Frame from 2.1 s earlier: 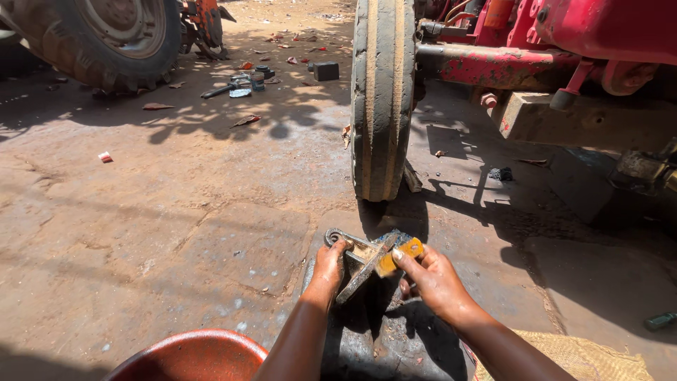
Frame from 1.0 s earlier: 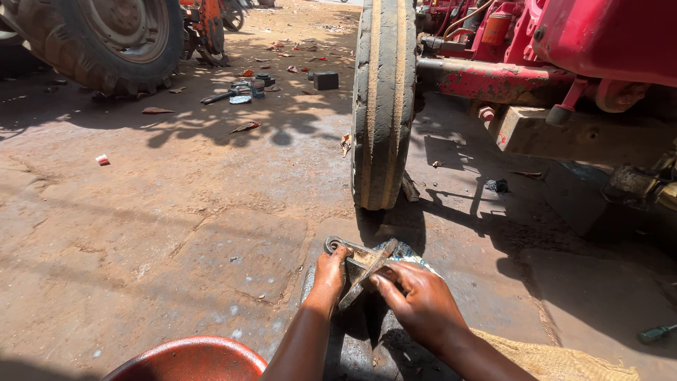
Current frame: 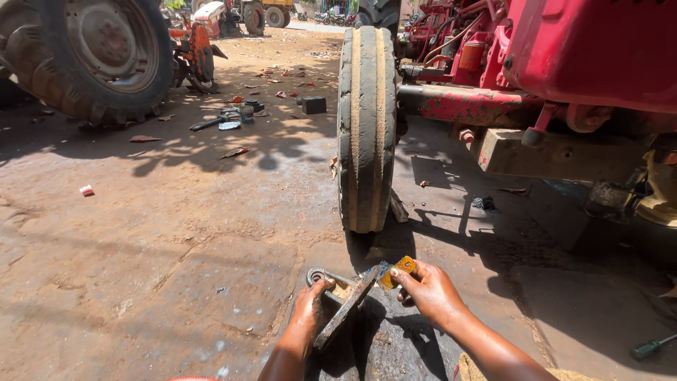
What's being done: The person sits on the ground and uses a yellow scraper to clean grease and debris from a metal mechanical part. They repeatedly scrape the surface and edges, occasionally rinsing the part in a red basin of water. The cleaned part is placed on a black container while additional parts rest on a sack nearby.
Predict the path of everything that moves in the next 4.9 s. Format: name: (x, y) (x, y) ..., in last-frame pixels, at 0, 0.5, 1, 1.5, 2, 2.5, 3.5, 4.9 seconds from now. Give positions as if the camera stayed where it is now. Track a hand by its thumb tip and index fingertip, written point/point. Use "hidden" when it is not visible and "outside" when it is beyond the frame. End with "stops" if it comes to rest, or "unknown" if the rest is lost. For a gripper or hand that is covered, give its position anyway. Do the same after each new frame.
yellow scraper: (398, 272) (378, 263) (390, 258) (396, 261) (383, 269) (370, 271) (412, 262) (376, 289)
greasy metal bracket with flange: (343, 300) (340, 299) (339, 295) (338, 295) (341, 295) (338, 298) (380, 301) (352, 325)
left hand: (323, 280)/(332, 282) (323, 277)/(331, 279) (324, 278)/(331, 282) (317, 277)/(325, 278) (320, 276)/(331, 284) (317, 275)/(328, 278) (348, 263)/(364, 260) (324, 287)/(290, 309)
right hand: (392, 270)/(391, 276) (378, 257)/(383, 251) (382, 265)/(382, 270) (386, 270)/(385, 271) (378, 280)/(374, 274) (376, 272)/(375, 270) (425, 271)/(414, 265) (377, 281)/(371, 274)

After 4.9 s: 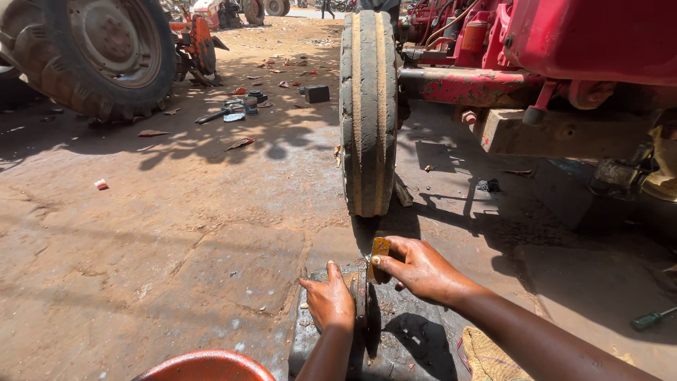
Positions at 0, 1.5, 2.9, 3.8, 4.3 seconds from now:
yellow scraper: (379, 259) (388, 243) (357, 256) (353, 241) (353, 274)
greasy metal bracket with flange: (358, 296) (352, 286) (367, 296) (357, 282) (364, 302)
left hand: (332, 261)/(301, 282) (365, 311)/(343, 257) (369, 322)/(349, 262) (364, 319)/(348, 250) (361, 317)/(344, 253)
right hand: (379, 251)/(374, 247) (381, 242)/(380, 228) (352, 259)/(354, 251) (352, 255)/(361, 240) (343, 275)/(343, 267)

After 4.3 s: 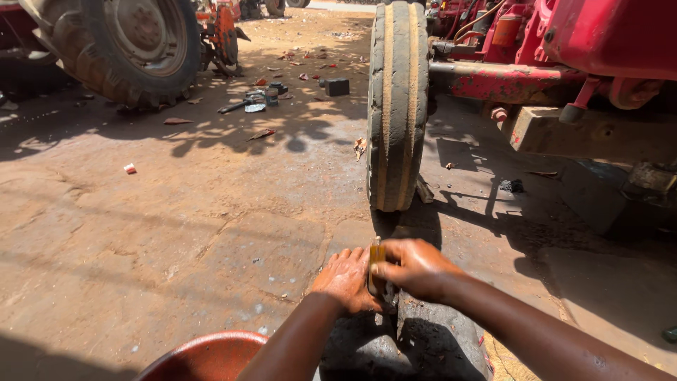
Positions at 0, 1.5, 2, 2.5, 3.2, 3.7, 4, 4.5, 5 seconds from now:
yellow scraper: (377, 265) (362, 266) (364, 251) (374, 232) (372, 252) (366, 227) (364, 238) (378, 222) (438, 207)
greasy metal bracket with flange: (385, 293) (379, 297) (380, 288) (379, 278) (391, 294) (388, 277) (381, 279) (384, 269) (375, 284)
left hand: (382, 308)/(366, 245) (384, 314)/(369, 253) (387, 316)/(369, 258) (392, 314)/(370, 255) (385, 304)/(373, 258) (387, 308)/(376, 256) (391, 308)/(374, 248) (393, 312)/(370, 245) (394, 291)/(369, 261)
right hand: (368, 265)/(366, 258) (371, 261)/(371, 255) (372, 264)/(371, 255) (376, 253)/(378, 248) (370, 261)/(370, 250) (373, 257)/(378, 248) (384, 249)/(381, 236) (389, 247)/(387, 241) (430, 220)/(424, 213)

